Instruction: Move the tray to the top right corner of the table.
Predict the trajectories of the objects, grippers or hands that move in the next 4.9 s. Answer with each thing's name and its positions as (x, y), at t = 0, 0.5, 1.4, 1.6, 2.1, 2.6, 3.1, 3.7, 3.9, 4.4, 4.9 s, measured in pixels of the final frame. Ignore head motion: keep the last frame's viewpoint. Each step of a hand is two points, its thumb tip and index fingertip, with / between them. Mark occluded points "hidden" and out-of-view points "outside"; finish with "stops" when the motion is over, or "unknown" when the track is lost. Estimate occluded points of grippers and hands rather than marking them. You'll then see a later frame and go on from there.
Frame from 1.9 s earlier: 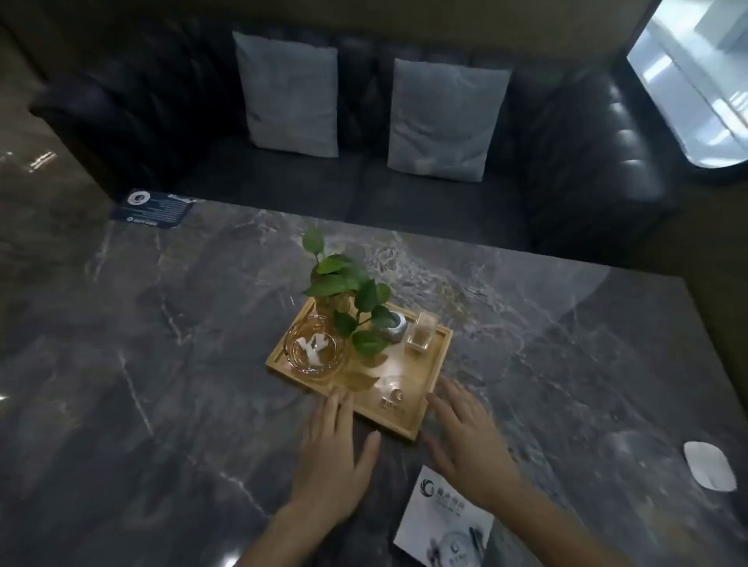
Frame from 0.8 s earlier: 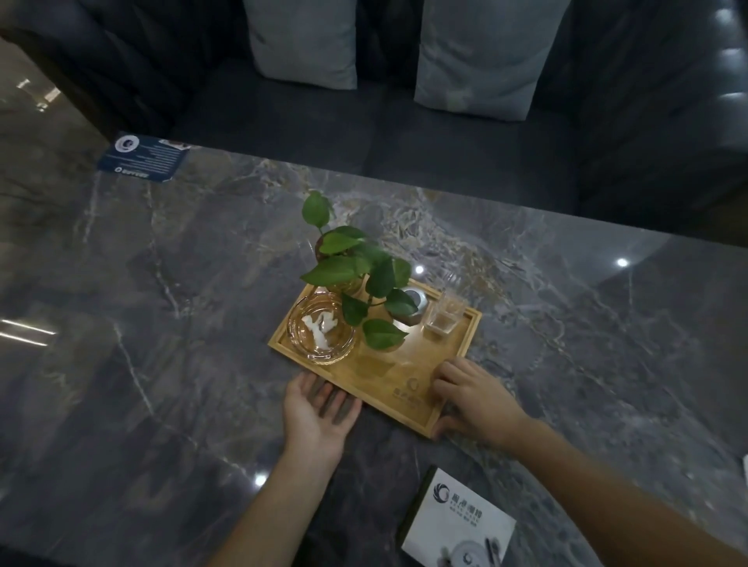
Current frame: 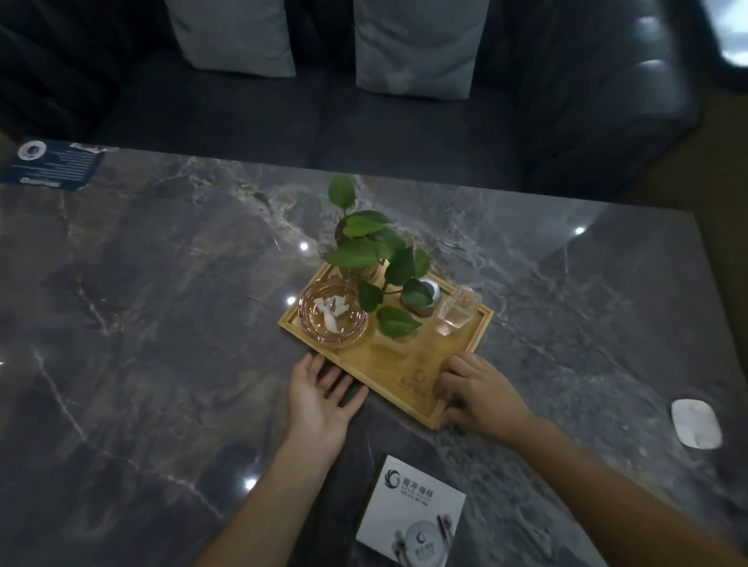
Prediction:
wooden tray with plant and glassware: (386, 332) (448, 330) (495, 314) (500, 312) (530, 299) (554, 300) (556, 300) (558, 303) (557, 303) (551, 302) (574, 299)
left hand: (315, 354)/(333, 347) (380, 349)/(390, 343) (433, 321)/(433, 321) (435, 310)/(437, 315) (469, 266)/(472, 285) (496, 265)/(502, 278) (500, 285)/(508, 282) (523, 392)/(497, 341) (531, 386)/(486, 324) (515, 377)/(476, 319) (538, 377)/(502, 318)
right hand: (433, 424)/(444, 396) (487, 424)/(499, 395) (519, 414)/(529, 388) (514, 414)/(527, 388) (500, 398)/(525, 383) (491, 386)/(519, 382) (487, 380)/(514, 377) (593, 416)/(589, 383) (601, 401)/(620, 362) (590, 387)/(602, 363) (612, 385)/(620, 366)

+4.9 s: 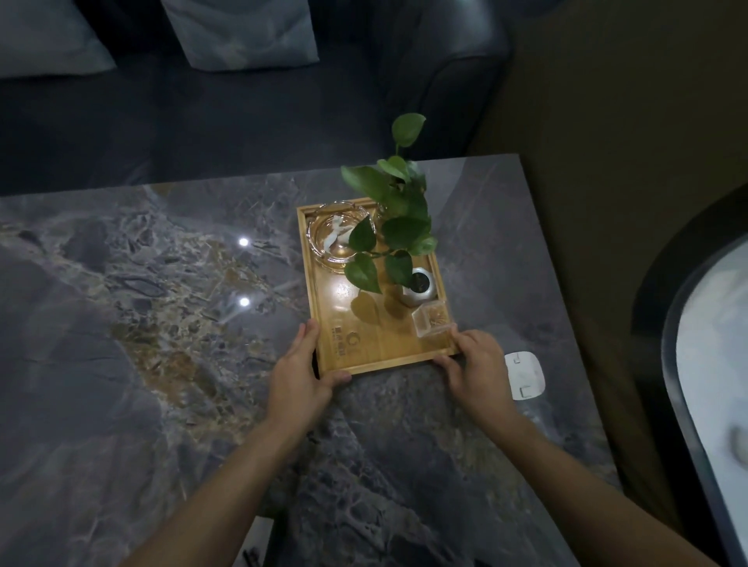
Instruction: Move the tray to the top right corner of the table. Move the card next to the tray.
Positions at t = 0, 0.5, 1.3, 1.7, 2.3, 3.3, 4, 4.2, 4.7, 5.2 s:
wooden tray with plant and glassware: (375, 282) (417, 273) (453, 269) (469, 268) (494, 270) (508, 269) stops
white printed card box: (248, 542) (248, 542) (248, 542) (248, 542) (248, 542) (248, 542) (248, 542) (248, 542) (248, 542) (220, 551)
left hand: (351, 372)/(312, 316) (396, 360)/(361, 304) (437, 353)/(401, 298) (451, 350)/(417, 295) (475, 350)/(439, 294) (496, 350)/(459, 296) (383, 466)/(357, 389) (322, 526)/(292, 436) outside/(199, 502) outside/(205, 495)
right hand: (438, 357)/(446, 335) (480, 350)/(493, 322) (519, 345)/(533, 318) (534, 346)/(550, 318) (557, 353)/(578, 325) (521, 388)/(539, 345) (417, 456)/(441, 391) (352, 505)/(379, 427) outside/(271, 497) outside/(262, 507)

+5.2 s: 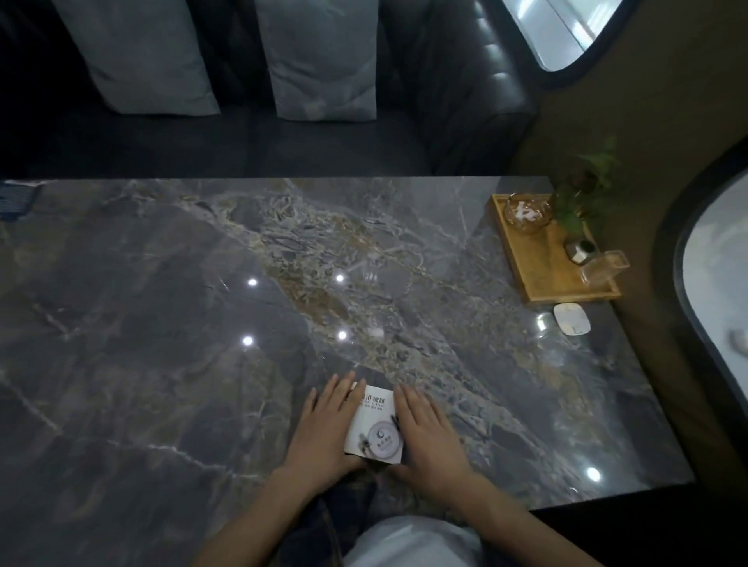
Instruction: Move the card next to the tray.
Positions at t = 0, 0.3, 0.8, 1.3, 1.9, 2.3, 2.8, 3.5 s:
white printed card box: (368, 422) (369, 421) (377, 395) (378, 374) (422, 382) (487, 372) (551, 365) (626, 361)
left hand: (384, 452)/(361, 374) (383, 451)/(361, 374) (379, 422)/(339, 363) (369, 394)/(364, 379) (417, 395)/(405, 378) (492, 393)/(473, 360) (561, 386)/(528, 350) (626, 378)/(614, 350)
right hand: (374, 457)/(399, 390) (376, 454)/(397, 385) (378, 437)/(404, 377) (365, 428)/(411, 366) (461, 395)/(459, 386) (522, 387)/(517, 380) (589, 384)/(586, 379) (650, 396)/(650, 369)

